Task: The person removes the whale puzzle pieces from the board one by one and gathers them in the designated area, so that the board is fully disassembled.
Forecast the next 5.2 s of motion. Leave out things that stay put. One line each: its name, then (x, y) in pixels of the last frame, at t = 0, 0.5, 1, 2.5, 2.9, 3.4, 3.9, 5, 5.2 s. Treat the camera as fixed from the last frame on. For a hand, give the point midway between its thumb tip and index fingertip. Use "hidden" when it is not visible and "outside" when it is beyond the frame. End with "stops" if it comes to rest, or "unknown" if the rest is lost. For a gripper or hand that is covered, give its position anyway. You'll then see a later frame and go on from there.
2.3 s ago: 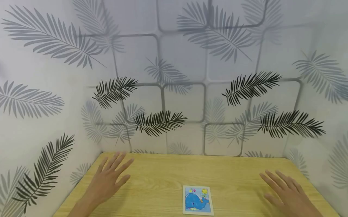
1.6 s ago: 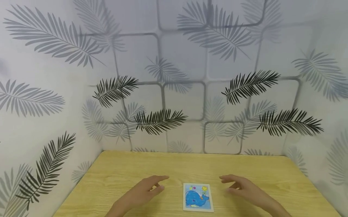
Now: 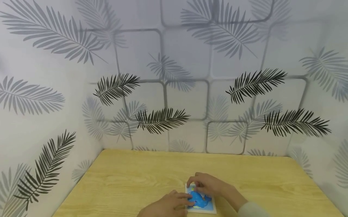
pale blue corner puzzle piece: (192, 189) (192, 188) (192, 188) (192, 189) (192, 188) (192, 188) (198, 186) (229, 190) (229, 191)
left hand: (191, 200) (192, 201) (193, 202) (191, 202) (190, 204) (188, 214) (189, 210) (192, 200) (192, 200)
right hand: (190, 182) (192, 181) (190, 181) (190, 182) (190, 181) (191, 181) (196, 176) (222, 181) (220, 180)

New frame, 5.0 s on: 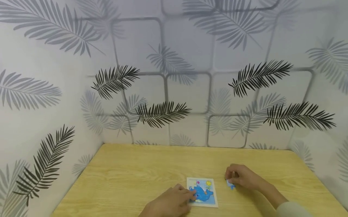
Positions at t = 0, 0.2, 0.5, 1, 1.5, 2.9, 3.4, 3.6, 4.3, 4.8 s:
puzzle piece with purple spot: (200, 183) (200, 183) (200, 183) (200, 182) (202, 181) (243, 183) hidden hidden hidden hidden
right hand: (224, 174) (221, 174) (206, 173) (198, 178) (198, 176) (237, 175) (220, 171) (208, 173) (205, 176) (208, 171)

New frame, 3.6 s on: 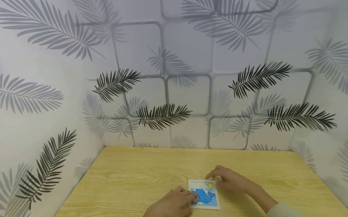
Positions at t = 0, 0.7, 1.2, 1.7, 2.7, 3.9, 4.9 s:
puzzle piece with yellow sun: (210, 186) (210, 185) (212, 181) (253, 181) (261, 187) stops
whale head puzzle piece: (195, 191) (195, 191) (195, 191) (195, 191) (195, 191) (196, 193) (213, 188)
right hand: (209, 175) (206, 178) (210, 173) (245, 171) (249, 174) (193, 186) (211, 179)

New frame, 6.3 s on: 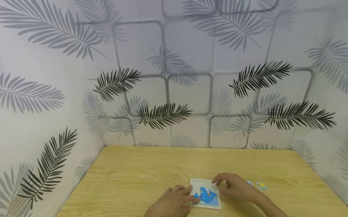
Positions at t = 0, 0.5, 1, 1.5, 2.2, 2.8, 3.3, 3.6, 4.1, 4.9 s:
blue whale body puzzle piece: (204, 193) (204, 192) (204, 192) (209, 190) (245, 191) (254, 197) stops
right hand: (213, 181) (200, 186) (199, 184) (205, 180) (238, 179) (246, 186) (226, 180) (213, 183) (208, 187) (211, 182)

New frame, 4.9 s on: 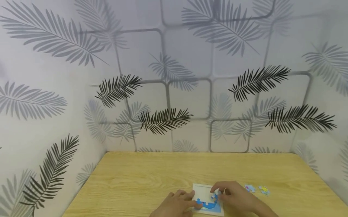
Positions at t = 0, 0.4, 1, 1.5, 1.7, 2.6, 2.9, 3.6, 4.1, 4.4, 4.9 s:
whale tail puzzle piece: (215, 197) (239, 195) (267, 200) (269, 202) stops
whale chin corner puzzle piece: (200, 203) (200, 203) (200, 203) (200, 203) (200, 203) (199, 205) (199, 204) (198, 201) (217, 196) (237, 205) (243, 213)
left hand: (197, 202) (198, 202) (197, 202) (197, 202) (197, 202) (201, 211) (199, 212) (199, 208) (200, 209) (200, 209) (202, 211)
right hand: (213, 187) (233, 185) (261, 191) (262, 192) (260, 191) (196, 197) (195, 198) (196, 193) (214, 186) (231, 195) (237, 204)

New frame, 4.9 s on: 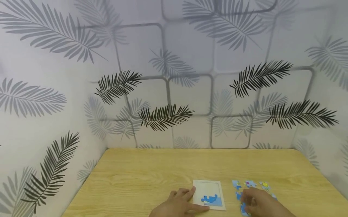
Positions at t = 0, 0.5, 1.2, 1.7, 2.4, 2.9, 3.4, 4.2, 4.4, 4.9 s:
whale belly puzzle piece: (209, 201) (209, 201) (209, 200) (209, 199) (237, 197) (264, 211) (261, 211) hidden hidden hidden
right hand: (238, 199) (224, 193) (204, 197) (205, 191) (232, 190) (256, 199) (254, 198) (212, 196) (213, 195) (219, 197)

